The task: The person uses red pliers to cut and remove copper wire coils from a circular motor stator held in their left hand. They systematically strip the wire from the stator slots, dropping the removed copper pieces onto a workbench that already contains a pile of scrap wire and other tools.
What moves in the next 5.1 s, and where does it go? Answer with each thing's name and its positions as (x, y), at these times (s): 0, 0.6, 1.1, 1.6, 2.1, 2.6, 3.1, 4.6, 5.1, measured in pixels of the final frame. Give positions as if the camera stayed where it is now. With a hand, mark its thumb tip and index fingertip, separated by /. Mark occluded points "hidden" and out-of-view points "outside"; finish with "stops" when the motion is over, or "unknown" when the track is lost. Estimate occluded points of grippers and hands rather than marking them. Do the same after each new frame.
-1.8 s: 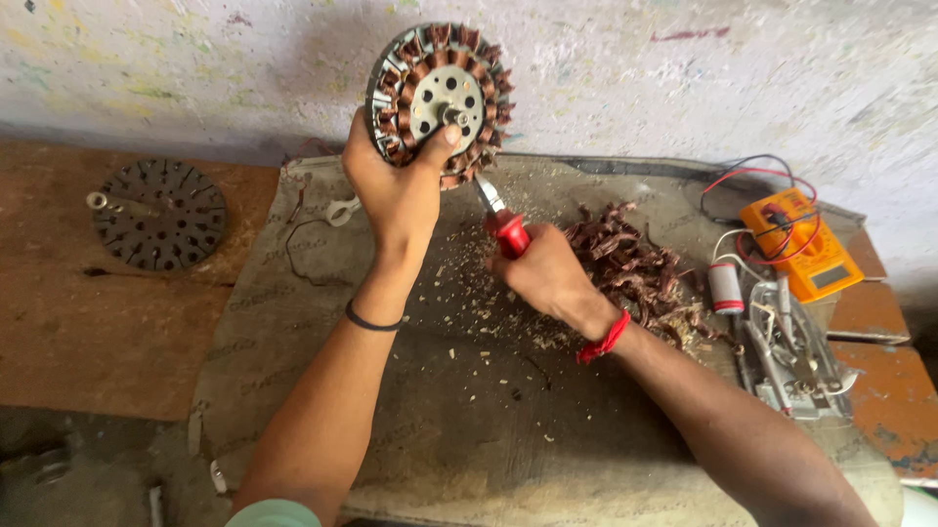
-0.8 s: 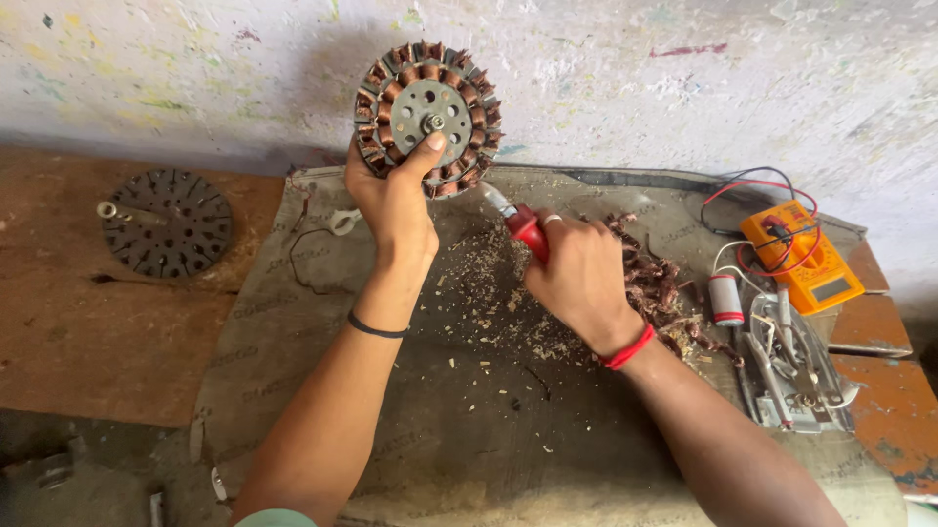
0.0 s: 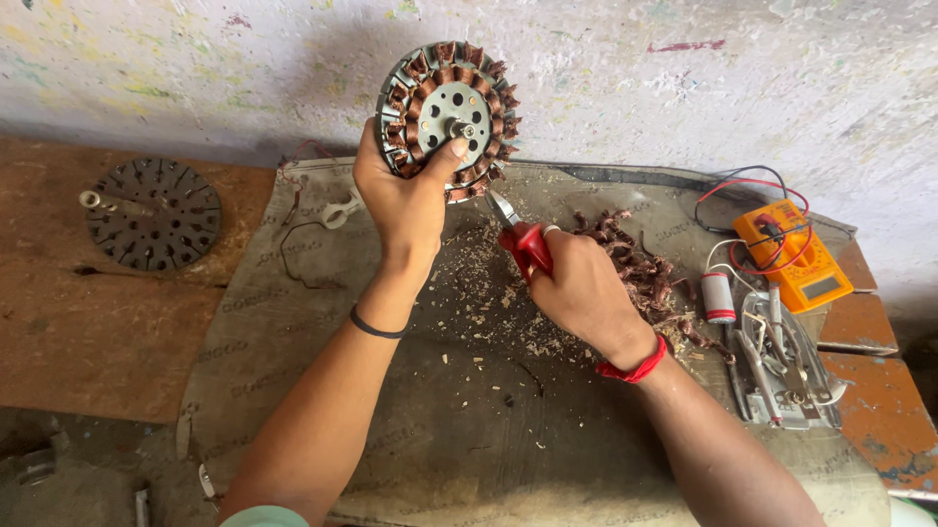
motor stator with copper coils: (447, 120) (473, 129) (469, 130) (452, 121) (443, 116) (453, 121) (429, 115) (449, 124) (436, 119)
red-handled cutting pliers: (525, 244) (527, 253) (530, 264) (517, 255) (518, 239) (521, 242) (518, 231) (520, 245) (516, 229)
left hand: (460, 140)/(423, 112) (482, 153)/(454, 131) (478, 152)/(449, 128) (464, 142)/(432, 118) (457, 139)/(420, 118) (462, 143)/(431, 113) (442, 136)/(403, 104) (460, 144)/(425, 126) (449, 142)/(411, 109)
right hand: (542, 267)/(549, 269) (548, 278)/(551, 281) (519, 284)/(510, 281) (499, 307)/(494, 272) (486, 282)/(519, 296) (512, 269)/(530, 277) (535, 257)/(543, 263) (496, 277)/(523, 294) (528, 248)/(534, 238)

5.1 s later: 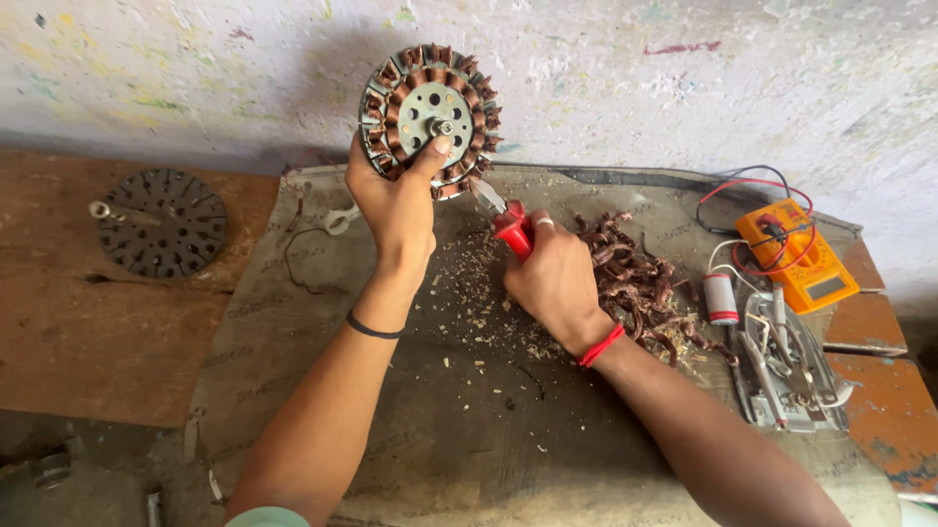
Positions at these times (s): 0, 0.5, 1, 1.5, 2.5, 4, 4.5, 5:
motor stator with copper coils: (429, 122) (459, 128) (495, 143) (445, 119) (448, 118) (430, 125) (452, 117) (463, 121)
red-handled cutting pliers: (511, 228) (518, 251) (531, 260) (514, 234) (523, 240) (511, 272) (510, 279) (509, 281)
left hand: (443, 144)/(405, 112) (469, 149)/(437, 131) (494, 174)/(473, 150) (459, 134)/(423, 113) (457, 141)/(422, 120) (431, 141)/(416, 116) (449, 141)/(442, 102) (461, 148)/(453, 104)
right hand: (524, 247)/(530, 238) (529, 279)/(537, 290) (535, 285)/(543, 293) (503, 258)/(527, 266) (531, 264)/(529, 273) (533, 313)/(471, 281) (537, 312)/(459, 287) (529, 294)/(456, 288)

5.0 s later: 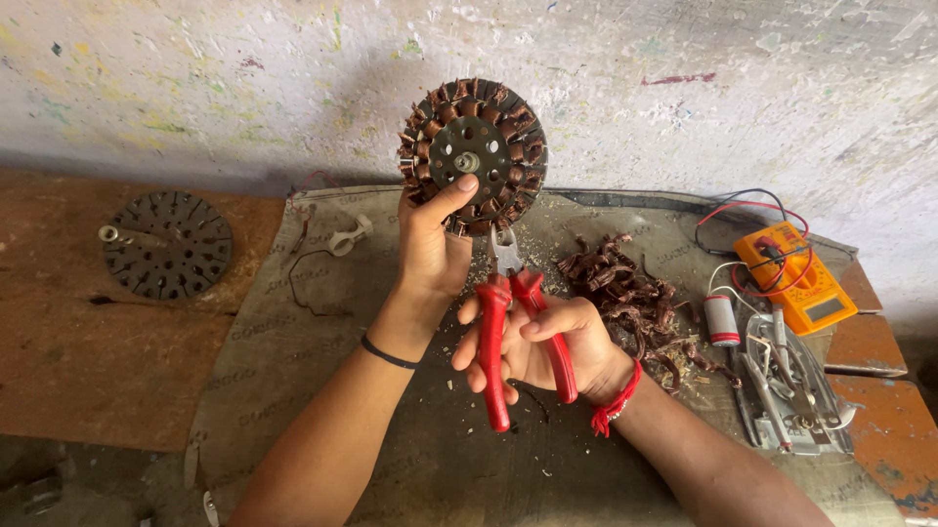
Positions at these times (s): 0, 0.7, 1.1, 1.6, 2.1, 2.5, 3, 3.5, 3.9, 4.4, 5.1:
motor stator with copper coils: (472, 157) (479, 161) (475, 153) (467, 155) (471, 156) (480, 157) (468, 157) (471, 164) (483, 166) (472, 165) (484, 210)
red-handled cutting pliers: (516, 312) (506, 317) (521, 305) (513, 309) (516, 316) (524, 310) (524, 302) (536, 289) (536, 297) (526, 293) (588, 246)
left hand: (470, 182)/(463, 141) (475, 187)/(468, 139) (472, 185)/(456, 146) (466, 182)/(461, 143) (469, 184)/(463, 144) (480, 188)/(465, 155) (470, 184)/(442, 148) (473, 188)/(447, 151) (484, 196)/(459, 157) (471, 184)/(451, 153) (481, 224)/(476, 201)
right hand: (536, 325)/(464, 318) (524, 345)/(457, 321) (527, 346)/(492, 313) (534, 349)/(460, 313) (547, 343)/(462, 319) (532, 352)/(494, 323) (542, 343)/(486, 298) (540, 314)/(507, 290) (548, 327)/(517, 319) (542, 325)/(496, 289) (580, 270)/(562, 229)

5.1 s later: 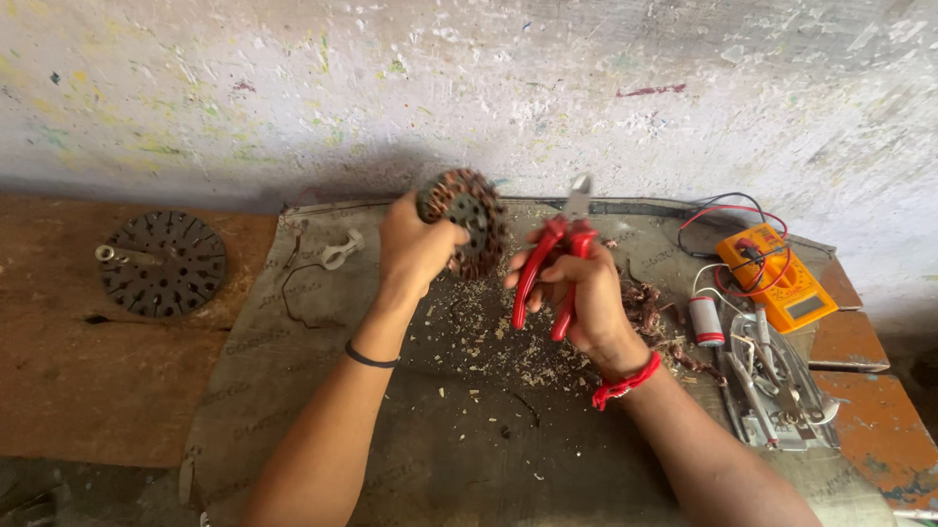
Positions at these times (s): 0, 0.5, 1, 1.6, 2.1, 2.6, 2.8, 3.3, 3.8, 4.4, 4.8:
motor stator with copper coils: (462, 222) (473, 255) (473, 255) (473, 255) (473, 255) (473, 255) (473, 255) (473, 255) (473, 255) (471, 249) (482, 253)
red-handled cutting pliers: (561, 252) (585, 245) (578, 239) (579, 247) (579, 257) (573, 254) (567, 252) (571, 251) (569, 252) (568, 250) (578, 250)
left hand: (460, 236)/(455, 214) (389, 189)/(399, 211) (339, 190)/(367, 207) (355, 174)/(368, 174) (345, 172)/(353, 167) (346, 176)/(351, 165) (351, 178)/(372, 192) (389, 182)/(396, 192) (443, 195)/(437, 208) (463, 275)/(429, 192) (468, 253)/(456, 255)
right hand: (555, 275)/(536, 237) (574, 257)/(569, 224) (569, 253)/(564, 223) (569, 262)/(566, 227) (567, 273)/(563, 239) (563, 270)/(560, 236) (559, 270)/(555, 236) (559, 267)/(556, 235) (557, 268)/(552, 236) (557, 271)/(552, 237) (569, 265)/(560, 229)

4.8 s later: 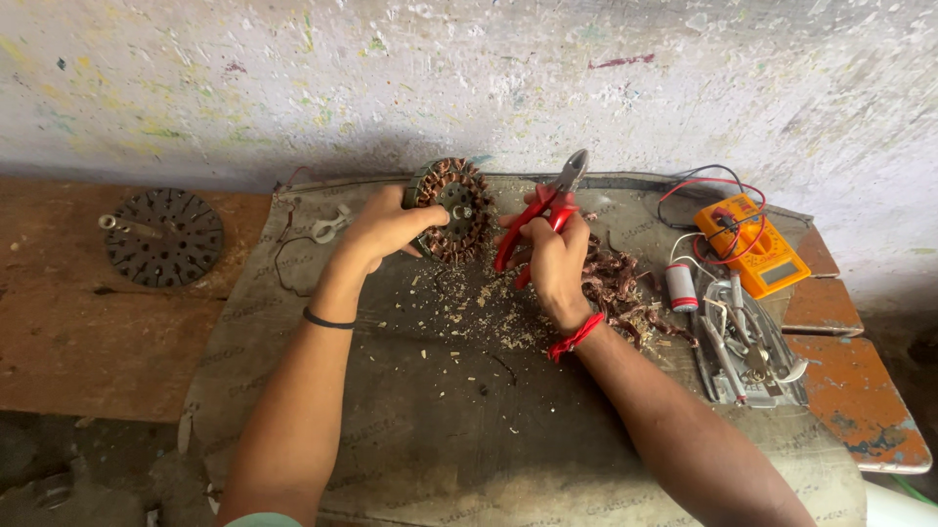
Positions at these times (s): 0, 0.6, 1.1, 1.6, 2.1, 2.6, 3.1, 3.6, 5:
motor stator with copper coils: (448, 211) (446, 207) (395, 158) (401, 167) (403, 160) (414, 147) (392, 139) (391, 135) (370, 135)
red-handled cutting pliers: (547, 214) (524, 224) (474, 277) (476, 273) (476, 270) (481, 267) (467, 257) (469, 257) (459, 254)
left hand: (443, 217)/(433, 220) (436, 215)/(432, 204) (389, 168)/(393, 161) (414, 185)/(409, 178) (420, 186)/(406, 164) (429, 180)/(409, 155) (413, 170)/(383, 139) (414, 172)/(387, 145) (391, 167)/(359, 143)
right hand: (538, 228)/(531, 195) (517, 232)/(502, 211) (487, 302)/(457, 292) (472, 285)/(459, 283) (478, 287)/(467, 278) (486, 284)/(474, 280) (462, 289)/(457, 281) (476, 280)/(462, 284) (464, 274)/(461, 283)

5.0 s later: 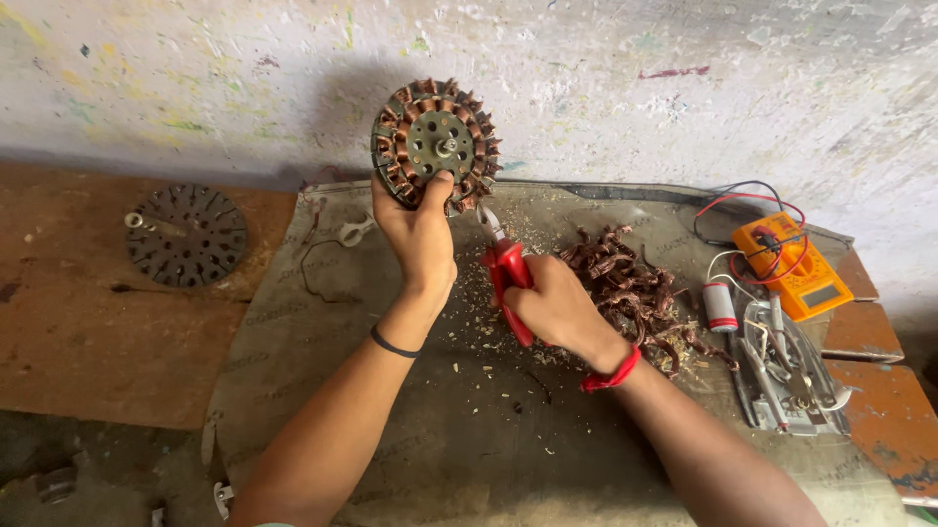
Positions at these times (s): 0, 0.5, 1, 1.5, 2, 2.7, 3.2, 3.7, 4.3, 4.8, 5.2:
motor stator with copper coils: (435, 146) (452, 152) (456, 154) (447, 151) (437, 150) (437, 156) (463, 156) (434, 149) (416, 145) (403, 153) (432, 148)
red-handled cutting pliers: (509, 271) (515, 274) (515, 278) (519, 273) (506, 263) (515, 264) (524, 275) (512, 266) (500, 250) (500, 260) (509, 264)
left hand: (444, 177)/(412, 151) (461, 179)/(433, 162) (465, 181)/(439, 168) (455, 180)/(426, 164) (444, 178)/(414, 161) (448, 183)/(415, 163) (468, 187)/(444, 169) (444, 177)/(415, 164) (428, 172)/(395, 158) (418, 179)/(374, 155) (443, 181)/(409, 158)
right hand: (515, 292)/(509, 301) (523, 299)/(517, 311) (488, 292)/(502, 301) (513, 322)/(500, 298) (472, 292)/(503, 304) (524, 295)/(524, 308) (535, 296)/(525, 306) (527, 312)/(503, 283) (522, 284)/(519, 270) (516, 285)/(499, 291) (525, 292)/(521, 300)

